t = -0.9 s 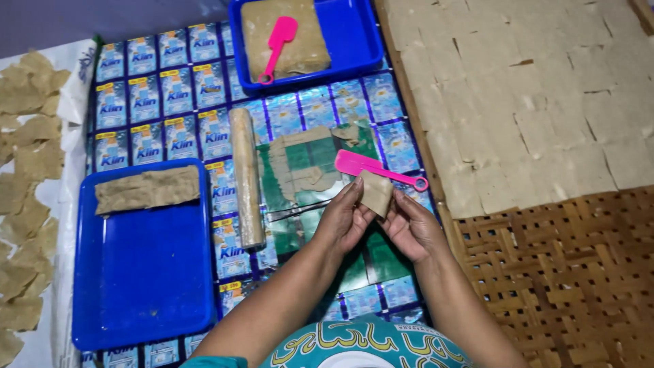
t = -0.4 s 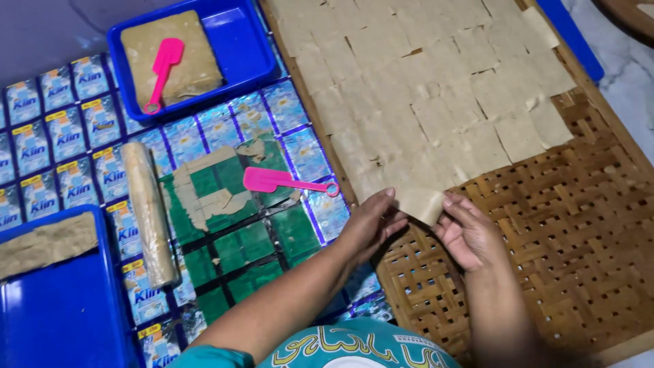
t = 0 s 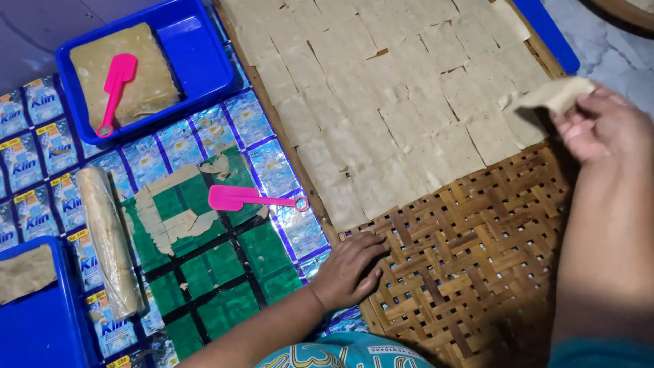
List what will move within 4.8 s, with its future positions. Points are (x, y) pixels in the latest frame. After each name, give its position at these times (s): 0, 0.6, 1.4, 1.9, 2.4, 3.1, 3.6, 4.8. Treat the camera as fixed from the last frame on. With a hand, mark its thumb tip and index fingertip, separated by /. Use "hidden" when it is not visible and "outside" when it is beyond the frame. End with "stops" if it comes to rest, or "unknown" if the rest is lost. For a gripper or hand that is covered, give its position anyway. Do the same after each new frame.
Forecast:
thin square dough sheet: (553, 95) (559, 99) (549, 109) hidden hidden hidden hidden hidden
pink plastic spatula: (253, 199) (253, 199) (253, 199) (256, 194) (260, 178) (210, 211) (191, 200) (244, 184)
plastic-wrapped rolling pin: (108, 243) (108, 243) (108, 243) (108, 243) (86, 248) (73, 252) stops
dough scraps: (176, 210) (176, 210) (176, 210) (176, 210) (176, 210) (157, 209) (165, 191) (165, 197)
left hand: (378, 268)/(383, 245) (381, 263)/(387, 239) (381, 267)/(385, 242) (290, 255)/(292, 236) (169, 283)/(167, 266) (167, 283)/(163, 263) stops
right hand: (581, 100)/(584, 87) (579, 115)/(591, 103) (533, 157)/(544, 138) (310, 210)/(296, 199) (290, 181)/(272, 180) (243, 213)/(228, 207) (219, 207)/(200, 198) (279, 180)/(266, 176)

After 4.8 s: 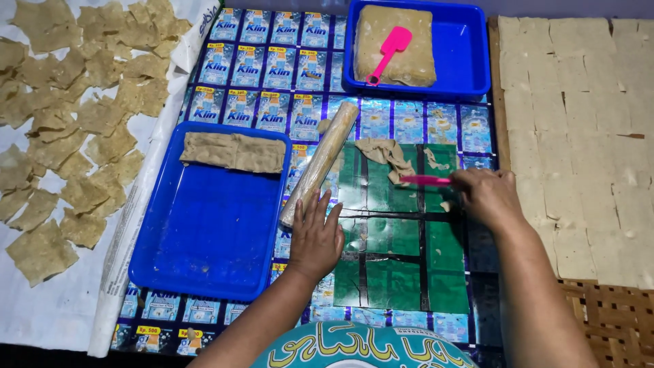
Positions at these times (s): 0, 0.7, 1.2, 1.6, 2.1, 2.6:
pink plastic spatula: (437, 181) (426, 142) (365, 203) (313, 227) (277, 211) (276, 205)
left hand: (339, 226)/(340, 205) (339, 225)/(341, 205) (336, 225)/(336, 205) (337, 282)/(342, 269) (249, 171)/(260, 162) (268, 168)/(267, 141)
right hand: (464, 194)/(453, 184) (435, 153)/(438, 150) (368, 208)/(365, 211) (318, 228)/(312, 226) (279, 206)/(279, 205) (279, 201)/(284, 192)

